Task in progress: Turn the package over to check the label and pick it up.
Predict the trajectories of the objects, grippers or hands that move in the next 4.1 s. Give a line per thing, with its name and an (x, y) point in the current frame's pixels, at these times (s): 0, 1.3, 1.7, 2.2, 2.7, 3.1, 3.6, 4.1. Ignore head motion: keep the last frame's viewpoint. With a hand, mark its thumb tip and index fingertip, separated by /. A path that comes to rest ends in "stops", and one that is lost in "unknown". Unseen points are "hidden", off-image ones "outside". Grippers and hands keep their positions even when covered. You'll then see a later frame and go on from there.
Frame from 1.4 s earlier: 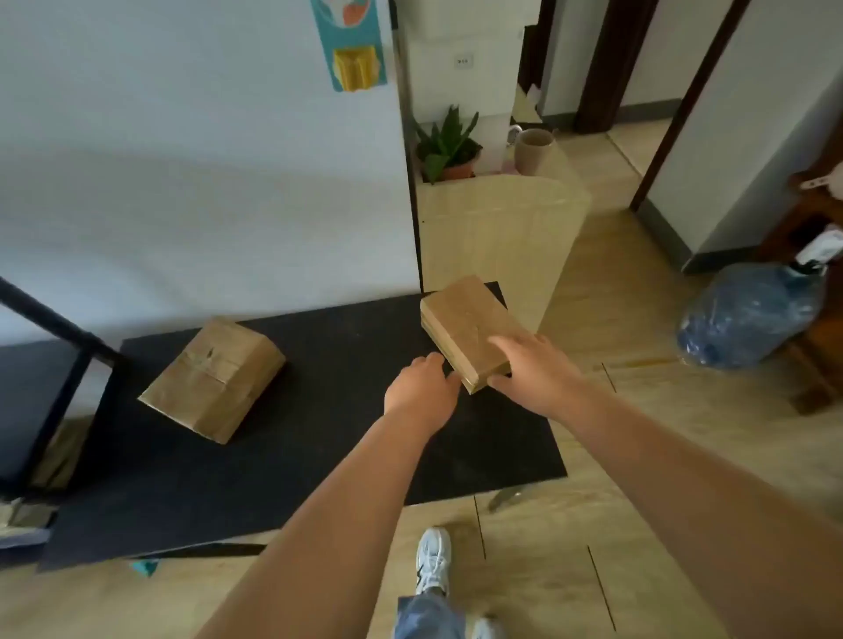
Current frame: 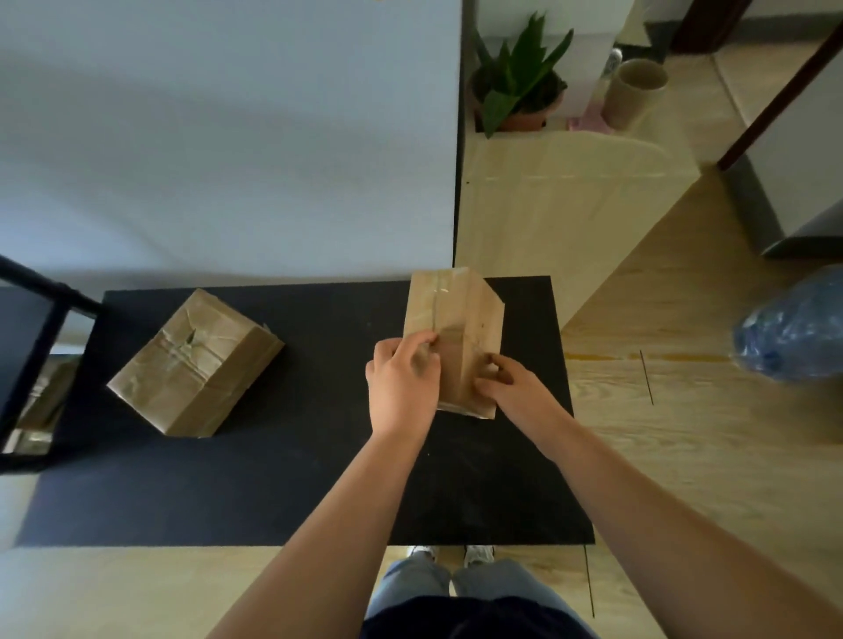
brown cardboard parcel with shipping label: (454, 340) (469, 364) (473, 366) (480, 359) (472, 311) (486, 294) (494, 289) (491, 309)
left hand: (431, 348)/(435, 330) (423, 384)/(402, 358) (431, 389)/(419, 367) (440, 382)/(446, 360) (439, 315)/(418, 313) (424, 322)/(405, 267) (429, 317)/(413, 265) (414, 291)/(430, 289)
right hand: (473, 380)/(489, 353) (511, 378)/(511, 367) (493, 387)/(509, 377) (491, 392)/(500, 380) (512, 352)/(510, 340) (537, 355)/(536, 314) (582, 332)/(550, 285) (580, 323)/(536, 312)

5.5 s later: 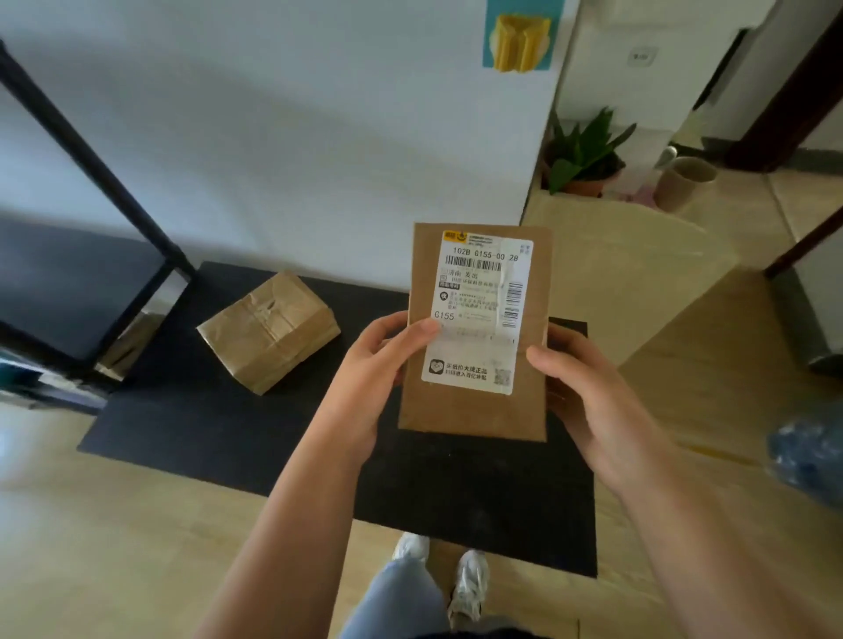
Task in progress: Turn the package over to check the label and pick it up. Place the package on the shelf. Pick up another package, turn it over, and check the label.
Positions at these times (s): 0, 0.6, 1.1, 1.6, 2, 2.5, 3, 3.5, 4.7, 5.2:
brown cardboard parcel with shipping label: (478, 331) (190, 444) outside outside outside outside outside stops
left hand: (440, 331)/(428, 317) (5, 534)/(48, 515) outside outside outside outside outside outside outside outside
right hand: (526, 353)/(519, 327) (93, 515)/(150, 470) outside outside outside outside outside outside outside outside/(32, 609)

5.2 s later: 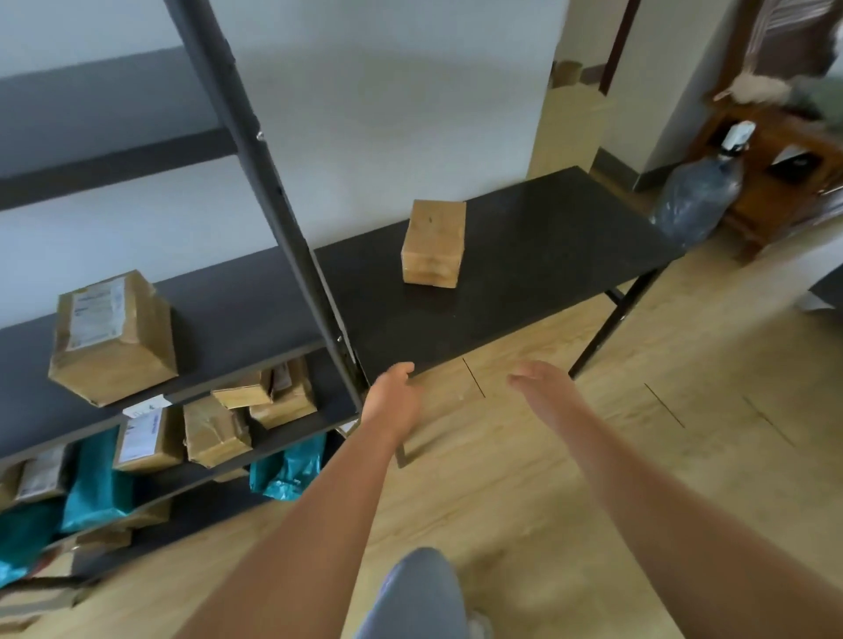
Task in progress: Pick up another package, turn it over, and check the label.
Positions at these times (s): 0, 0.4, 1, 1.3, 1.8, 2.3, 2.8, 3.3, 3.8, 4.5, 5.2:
brown cardboard parcel with shipping label: (435, 242) (435, 242) (452, 239) (460, 237) (456, 232) (467, 233) (469, 230) (484, 236) (479, 217) (491, 152) (504, 137)
left hand: (414, 382)/(410, 357) (411, 278)/(401, 273) (423, 241)/(428, 246) (448, 242)/(444, 251) (450, 224)/(450, 222) (453, 234)/(451, 229) (468, 227)/(447, 222) (481, 230)/(469, 238) (473, 202)/(454, 213) (490, 139)/(455, 138) (487, 118)/(459, 123)
right hand: (513, 384)/(521, 381) (507, 271)/(508, 269) (490, 225)/(491, 225) (487, 224)/(489, 223) (490, 234)/(483, 230) (494, 219)/(487, 215) (506, 211)/(502, 209) (510, 219)/(511, 225) (506, 204)/(501, 207) (537, 119)/(517, 133) (558, 73)/(520, 104)

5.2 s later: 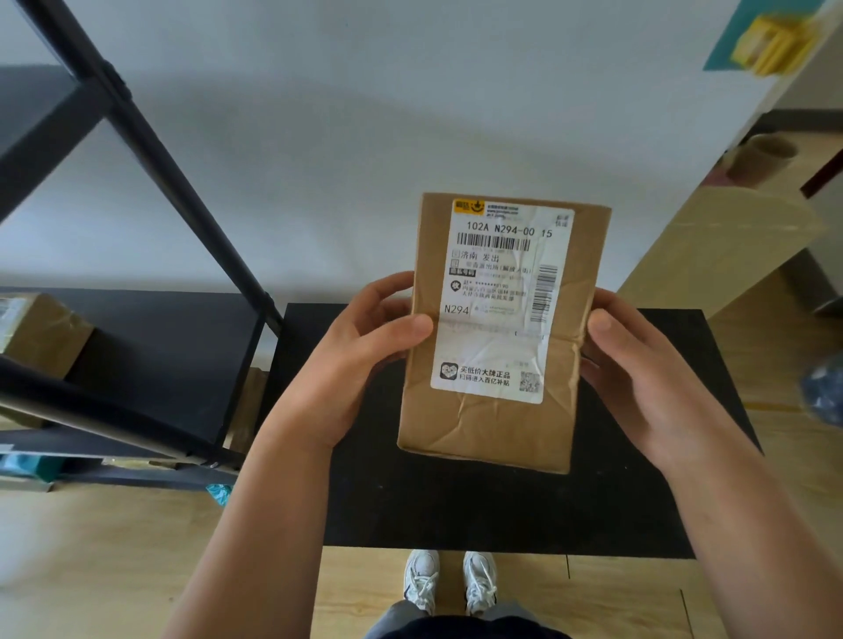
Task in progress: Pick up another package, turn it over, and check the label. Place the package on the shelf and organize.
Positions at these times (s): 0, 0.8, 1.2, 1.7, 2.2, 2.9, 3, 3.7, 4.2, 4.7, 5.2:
brown cardboard parcel with shipping label: (502, 331) (521, 326) (527, 329) (524, 331) (495, 345) (369, 488) (334, 546) outside outside outside outside
left hand: (429, 337)/(424, 287) (444, 312)/(445, 294) (463, 340)/(440, 278) (453, 365)/(432, 265) (429, 369)/(413, 286) (324, 537)/(316, 476) (310, 624)/(283, 540) outside outside outside outside
right hand: (592, 327)/(547, 293) (618, 323)/(562, 292) (622, 347)/(568, 283) (608, 357)/(558, 278) (569, 362)/(539, 294) (430, 496)/(421, 454) (391, 535)/(387, 495) outside outside outside outside

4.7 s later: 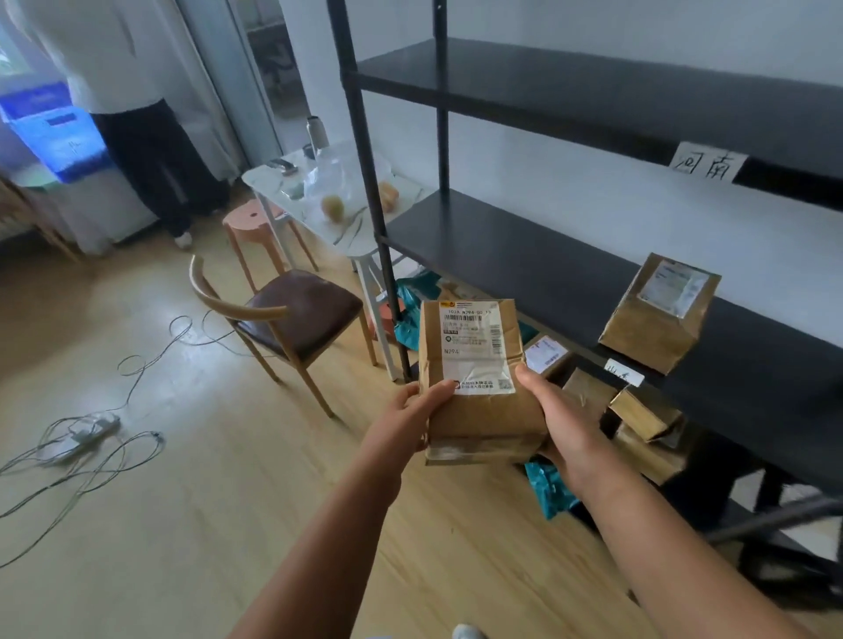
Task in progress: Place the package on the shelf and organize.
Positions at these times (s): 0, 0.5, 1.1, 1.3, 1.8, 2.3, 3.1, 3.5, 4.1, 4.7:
brown cardboard parcel with shipping label: (660, 314) (660, 314) (660, 314) (660, 314) (660, 314) (660, 314) (660, 314) (660, 314) (659, 319) (677, 278)
brown cardboard parcel with shipping label: (479, 379) (515, 301) (621, 178) (694, 65) outside (813, 6) (795, 23) stops
left hand: (455, 383)/(447, 390) (488, 288)/(488, 297) (566, 173)/(567, 178) (618, 78)/(622, 72) (722, 41)/(702, 15) (720, 69)/(718, 31) (595, 167)/(616, 146) (571, 259)/(591, 243) (636, 292)/(636, 299) (650, 274)/(645, 250)
right hand: (513, 372)/(501, 390) (543, 294)/(551, 323) (660, 186)/(658, 211) (744, 79)/(747, 95) (813, 27)/outside (794, 88)/outside (737, 131)/(777, 97) (665, 275)/(695, 271) (716, 307)/(719, 325) (694, 282)/(718, 278)

